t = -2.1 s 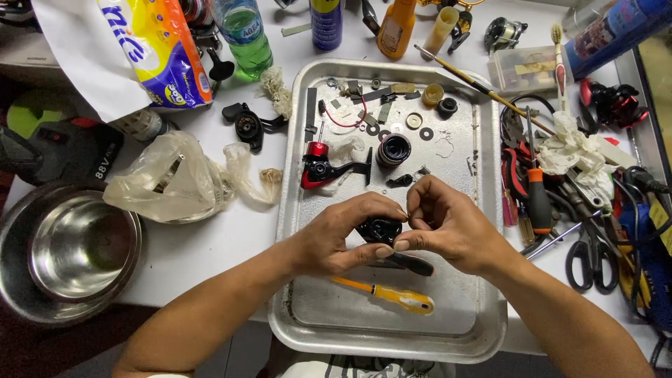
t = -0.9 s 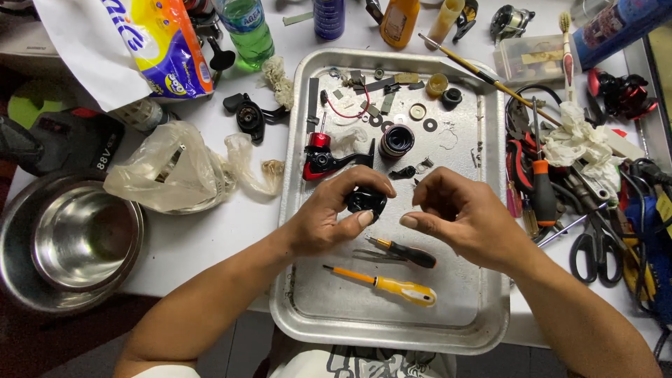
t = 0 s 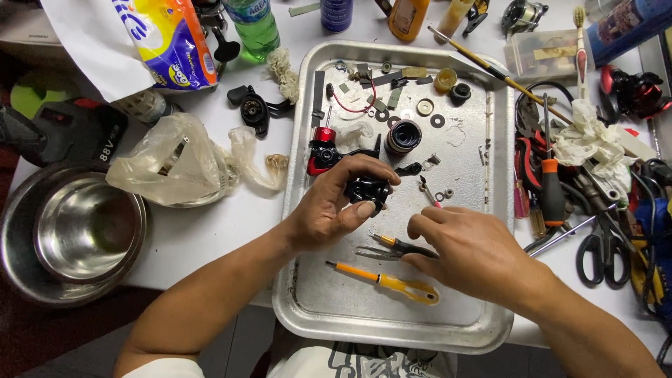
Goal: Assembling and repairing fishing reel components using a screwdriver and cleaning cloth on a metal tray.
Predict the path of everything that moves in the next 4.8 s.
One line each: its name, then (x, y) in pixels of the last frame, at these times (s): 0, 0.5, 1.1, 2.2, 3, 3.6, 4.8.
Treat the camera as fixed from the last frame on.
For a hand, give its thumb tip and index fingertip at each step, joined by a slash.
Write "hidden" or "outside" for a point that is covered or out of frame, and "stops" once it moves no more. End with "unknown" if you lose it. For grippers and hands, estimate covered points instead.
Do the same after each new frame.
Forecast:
black reel rotor: (368, 193) (363, 187) (361, 185) (367, 191) (369, 190) (365, 183) (365, 180)
yellow screwdriver with orange shaft: (385, 280) (393, 284) (464, 245) (467, 228) (467, 229) (458, 218) (462, 214)
left hand: (369, 204)/(388, 173) (368, 199)/(383, 173) (365, 196)/(381, 170) (373, 211)/(385, 176) (385, 206)/(383, 169) (382, 194)/(382, 162) (383, 195)/(389, 165)
right hand: (416, 260)/(418, 235) (413, 300)/(420, 282) (479, 266)/(487, 250) (494, 244)/(489, 211) (489, 253)/(489, 221) (472, 239)/(475, 214) (461, 224)/(472, 224)

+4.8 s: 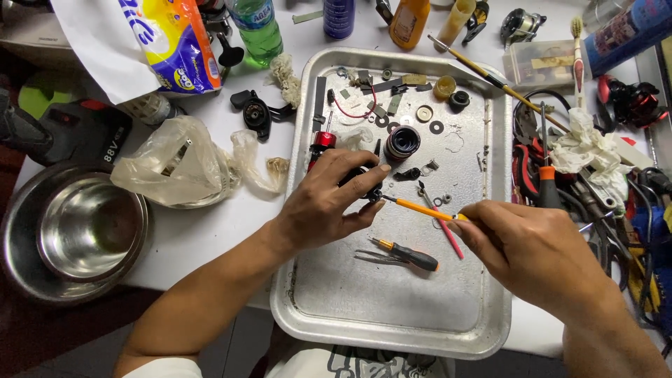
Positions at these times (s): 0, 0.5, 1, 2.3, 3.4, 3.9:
yellow screwdriver with orange shaft: (458, 218) (458, 220) (454, 229) (442, 216) (436, 211) (445, 230)
right hand: (459, 228)/(469, 229) (454, 227)/(473, 234) (447, 237)/(447, 241) (441, 231)/(427, 205) (459, 210)/(432, 200) (436, 239)/(421, 220)

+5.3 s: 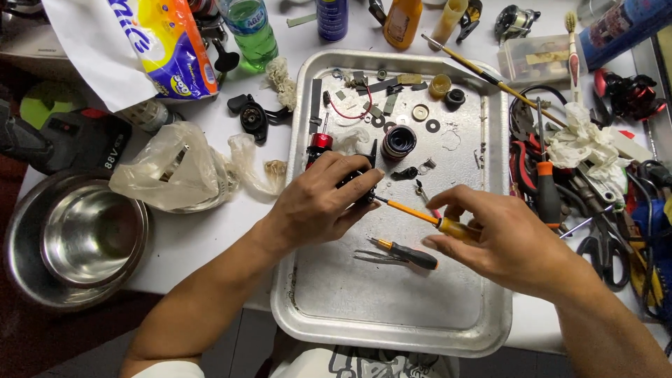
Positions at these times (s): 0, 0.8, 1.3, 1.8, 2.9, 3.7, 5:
black reel rotor: (360, 189) (360, 192) (362, 192) (366, 204) (364, 204) (356, 196) (352, 191)
yellow screwdriver with orange shaft: (444, 225) (438, 211) (432, 217) (437, 217) (444, 248) (450, 218) (443, 221)
left hand: (377, 199)/(381, 173) (379, 203)/(380, 176) (379, 204)/(381, 175) (384, 215)/(384, 186) (385, 220)/(392, 194) (376, 214)/(380, 179) (378, 204)/(377, 176)
right hand: (427, 247)/(431, 220) (436, 223)/(430, 207) (431, 233)/(424, 213) (436, 228)/(421, 209) (421, 237)/(429, 263) (475, 235)/(447, 216) (438, 238)/(430, 215)

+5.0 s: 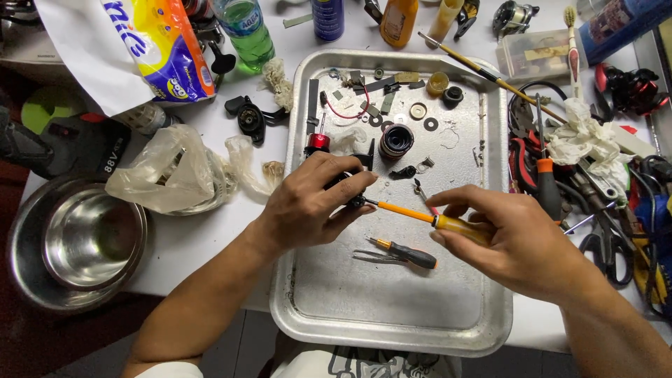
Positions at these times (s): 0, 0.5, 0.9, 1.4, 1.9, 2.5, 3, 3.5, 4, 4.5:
black reel rotor: (349, 192) (348, 192) (353, 194) (344, 200) (347, 208) (348, 183) (359, 184) (367, 189) (382, 195) (387, 198)
yellow screwdriver with orange shaft: (440, 222) (439, 223) (442, 220) (398, 223) (393, 232) (393, 227) stops
left hand: (375, 205)/(373, 177) (374, 211)/(374, 178) (376, 209)/(376, 175) (356, 224)/(374, 193) (353, 240)/(377, 201) (342, 219)/(367, 158) (359, 216)/(374, 166) (372, 221)/(387, 172) (386, 222)/(384, 166) (386, 225)/(385, 174)
right hand: (436, 239)/(428, 215) (429, 238)/(422, 221) (435, 236)/(424, 217) (397, 232)/(394, 219) (390, 245)/(396, 234) (555, 377)/(500, 375) (560, 306)/(497, 336) (649, 348)/outside (400, 220)/(414, 159) (399, 224)/(398, 181)

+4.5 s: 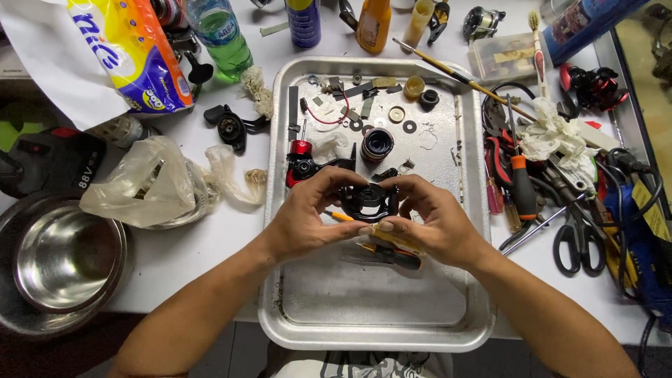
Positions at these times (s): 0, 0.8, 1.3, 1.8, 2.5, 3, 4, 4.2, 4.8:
black reel rotor: (369, 202) (367, 204) (367, 203) (365, 204) (363, 210) (351, 220) (326, 218) (323, 211) (325, 209)
thin bent metal pin: hidden (454, 158) (454, 158) (445, 158) (434, 156) (412, 197) (372, 209) stops
left hand: (368, 228)/(365, 178) (366, 228)/(376, 188) (366, 226)/(371, 185) (363, 226)/(371, 188) (358, 231)/(370, 195) (364, 225)/(375, 210) (364, 215)/(359, 207) (358, 208)/(357, 204) (360, 208)/(357, 203)
right hand: (381, 227)/(379, 185) (458, 150)/(457, 135) (459, 158)/(453, 133) (448, 152)/(456, 141) (444, 157)/(447, 146) (419, 192)/(417, 187) (386, 216)/(387, 209) (382, 214)/(387, 202) (382, 212)/(385, 205)

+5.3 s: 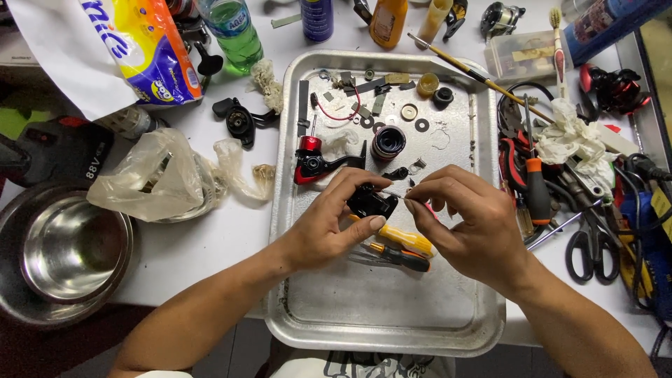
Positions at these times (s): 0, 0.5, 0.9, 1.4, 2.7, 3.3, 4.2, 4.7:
black reel rotor: (371, 203) (365, 209) (368, 213) (371, 212) (364, 194) (362, 189) stops
small red-handled brush: (430, 212) (430, 212) (430, 212) (430, 212) (432, 214) (445, 187) (465, 57) (455, 65)
thin bent metal pin: (395, 195) (399, 204) (385, 215) (382, 214) (374, 193) (367, 188) stops
left hand: (380, 221)/(391, 184) (385, 233)/(395, 194) (390, 235)/(396, 201) (384, 232)/(392, 201) (371, 207)/(387, 169) (367, 205)/(380, 166) stops
right hand: (407, 203)/(409, 198) (413, 208)/(414, 203) (403, 226)/(402, 214) (403, 220)/(398, 209) (432, 196)/(440, 192) (439, 196)/(451, 194) (455, 62)/(450, 59) (444, 70)/(441, 65)

